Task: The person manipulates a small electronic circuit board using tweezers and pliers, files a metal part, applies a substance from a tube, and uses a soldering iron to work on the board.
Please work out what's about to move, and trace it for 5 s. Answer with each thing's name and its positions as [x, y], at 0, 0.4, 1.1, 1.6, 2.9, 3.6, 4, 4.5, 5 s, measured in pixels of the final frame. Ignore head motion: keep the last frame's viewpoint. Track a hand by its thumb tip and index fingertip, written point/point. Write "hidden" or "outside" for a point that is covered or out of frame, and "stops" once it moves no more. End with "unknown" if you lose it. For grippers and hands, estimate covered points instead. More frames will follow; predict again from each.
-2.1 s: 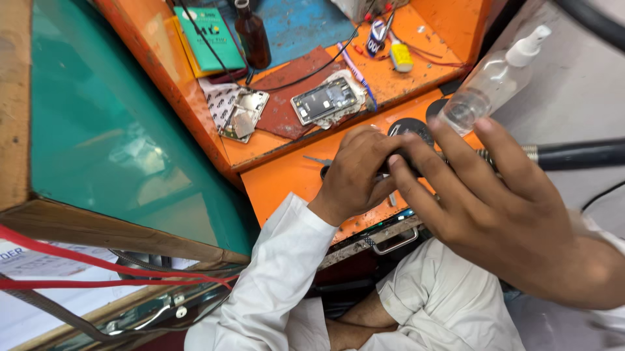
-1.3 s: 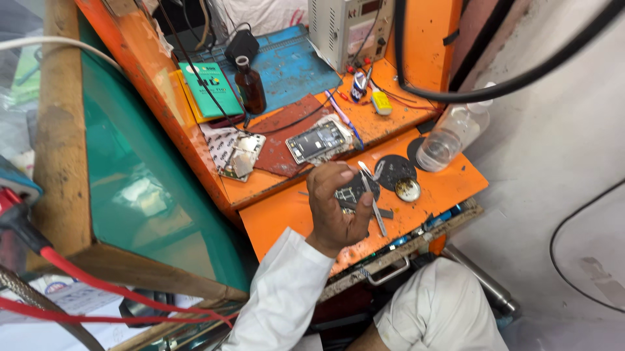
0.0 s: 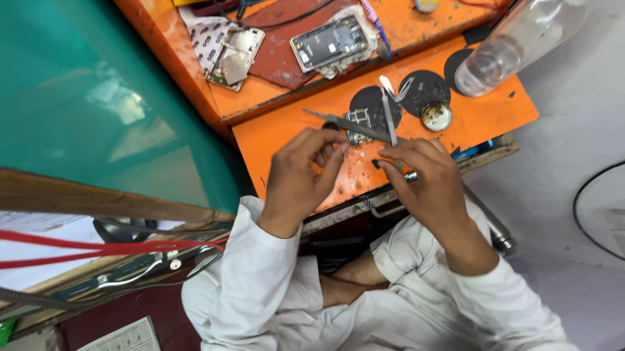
metal tweezers: [390, 121] [390, 121] [390, 121] [390, 121] [458, 108] [411, 146] [405, 149] stops
tiny metal part: [345, 145] [353, 156] [351, 156] [351, 158] stops
left hand: [346, 148]/[342, 140] [352, 163]/[347, 156] [348, 162]/[346, 156] [352, 164]/[348, 157] [349, 162]/[345, 158] [348, 165]/[339, 165] stops
right hand: [383, 161]/[387, 148] [357, 158]/[358, 149] [358, 156]/[355, 140] [389, 140]/[392, 130] [415, 134]/[427, 123] [370, 160]/[381, 147] stops

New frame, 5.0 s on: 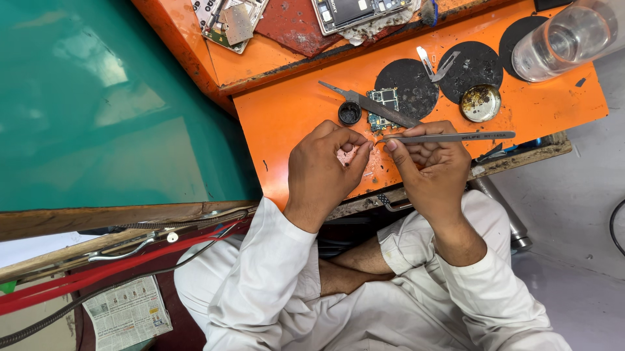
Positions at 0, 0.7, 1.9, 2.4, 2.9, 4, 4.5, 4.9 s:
metal tweezers: [448, 137] [448, 130] [508, 120] [464, 155] [496, 81] [466, 92] stops
tiny metal part: [373, 142] [374, 145] [390, 161] stops
wooden drawer: [400, 192] [400, 192] [400, 192] [400, 192] [400, 192] [400, 192] [441, 224] [442, 225]
left hand: [370, 147]/[360, 145] [372, 148]/[361, 147] [330, 141]/[334, 153] outside outside [303, 339]/[351, 301] [296, 260]/[298, 247] [302, 273]/[279, 227]
right hand: [394, 143]/[411, 133] [392, 139]/[410, 129] [470, 143]/[469, 123] [468, 175]/[456, 181] [498, 96]/[502, 99] [418, 231]/[421, 218] [408, 252]/[410, 243] [409, 262]/[412, 253]

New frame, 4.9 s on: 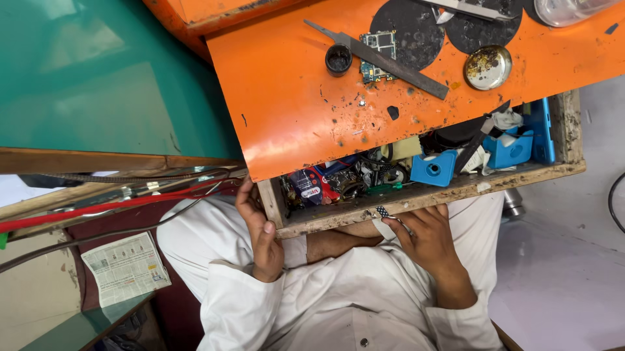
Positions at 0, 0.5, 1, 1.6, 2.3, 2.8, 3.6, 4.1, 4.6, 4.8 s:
wooden drawer: [420, 171] [415, 179] [411, 180] [416, 177] [415, 171] [430, 174] [423, 165] stops
tangled black cables: hidden hidden hidden hidden hidden [359, 161] [359, 161] [359, 161] [326, 149] [323, 148]
left hand: [267, 223]/[246, 176] [275, 223]/[252, 179] [279, 217]/[250, 181] [283, 214]/[251, 178] [291, 236]/[259, 179] [269, 176]/[251, 155] [264, 155]/[245, 135] [255, 154]/[240, 135] [273, 174]/[275, 175] [293, 182]/[291, 168]
right hand: [388, 220]/[391, 212] [386, 219]/[395, 211] [385, 219]/[392, 210] [384, 219]/[391, 212] [384, 220]/[392, 217] [384, 222]/[394, 219] [393, 232]/[402, 225] [412, 239]/[415, 225] [300, 218]/[334, 156] [299, 214]/[322, 146]

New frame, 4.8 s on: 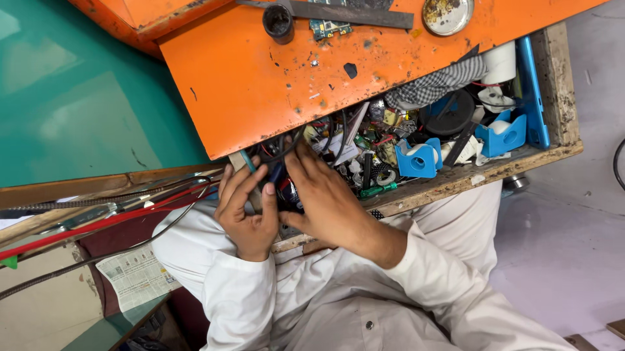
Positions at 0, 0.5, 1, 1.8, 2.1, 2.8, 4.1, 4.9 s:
yellow cloth: hidden hidden [345, 146] [349, 151] [418, 150] [418, 150] [418, 150] [429, 144]
blue tape dispenser: [419, 158] [419, 158] [413, 179] [400, 181] [400, 181] [400, 181] [400, 181] [411, 161]
tangled black cables: [288, 144] [291, 146] [310, 153] stops
left hand: [269, 184]/[264, 170] [292, 187]/[278, 162] [290, 186]/[286, 182] [292, 184]/[284, 183] [291, 185]/[282, 185] [290, 186]/[281, 184] [290, 184]/[279, 179] [267, 150]/[270, 123]
right hand: [282, 215]/[293, 142] [304, 223]/[303, 156] [329, 157]/[353, 113] [332, 182]/[342, 130] [459, 131]/[465, 102] [484, 135]/[508, 117] outside [387, 175]/[398, 126]

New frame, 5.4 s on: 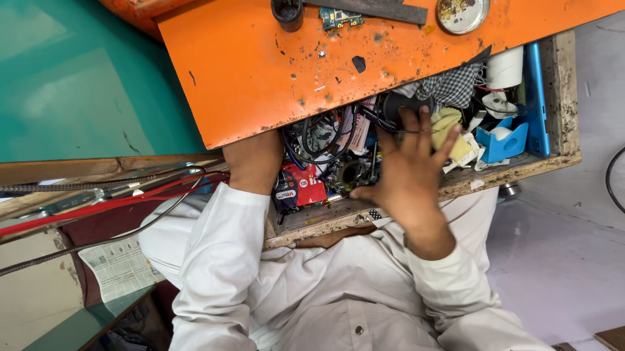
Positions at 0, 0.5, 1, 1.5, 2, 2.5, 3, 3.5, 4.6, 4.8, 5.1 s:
blue-handled pliers: hidden hidden [315, 164] [314, 161] [369, 161] [359, 164] [341, 169] [314, 186] [194, 232] [286, 252] [363, 256]
yellow cloth: [445, 127] [460, 129] stops
tangled black cables: [322, 135] [322, 135] [332, 126] [333, 127] [342, 127] [342, 127] [342, 127] [342, 127] [348, 137] [343, 133] [343, 133]
left hand: [268, 109]/[265, 84] [269, 121]/[271, 103] [277, 129]/[271, 105] [283, 129]/[277, 102] [289, 135]/[277, 101] [305, 189]/[303, 172] [319, 236]/[313, 209] [300, 199]/[296, 182] [197, 243]/[188, 233] [282, 263]/[276, 251] [357, 264]/[356, 253]
right hand: [354, 192]/[383, 129] [306, 186]/[306, 164] [327, 186]/[337, 175] [317, 175]/[329, 162] [373, 178]/[367, 161] [371, 176]/[364, 163] [356, 171]/[359, 154] [332, 194]/[341, 168] [342, 196]/[323, 147] [381, 243]/[361, 190] [478, 185]/[533, 169]

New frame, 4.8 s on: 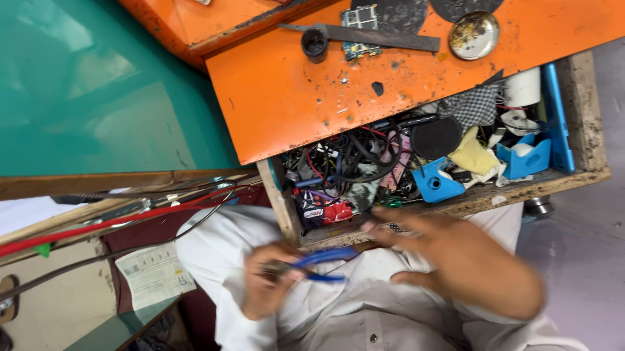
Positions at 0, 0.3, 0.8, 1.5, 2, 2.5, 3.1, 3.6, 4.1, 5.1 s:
blue-handled pliers: [308, 263] [381, 269] [382, 240] [364, 181] [357, 178] [357, 173] [355, 177] [360, 204] [362, 213] [394, 140]
wooden drawer: [430, 158] [430, 158] [423, 154] [420, 113] [422, 128] [407, 131] stops
orange sliding shelf: [399, 45] [399, 45] [399, 45] [399, 45] [399, 50] [395, 60] [395, 70] [391, 62] stops
left hand: [303, 274]/[298, 262] [375, 277]/[374, 266] [366, 254]/[368, 240] [352, 194]/[348, 180] [349, 191]/[343, 177] [350, 184]/[342, 170] [349, 191]/[341, 178] [346, 222]/[342, 204] [351, 214]/[354, 201] [330, 140]/[326, 128]
right hand: [398, 256]/[378, 206] [491, 202]/[545, 186] [512, 199]/[542, 165] [480, 128]/[506, 106] [436, 95]/[414, 114] [435, 104]/[413, 118] [439, 116]/[415, 127] [404, 202]/[394, 177] [456, 218]/[340, 221] [389, 157]/[388, 117]

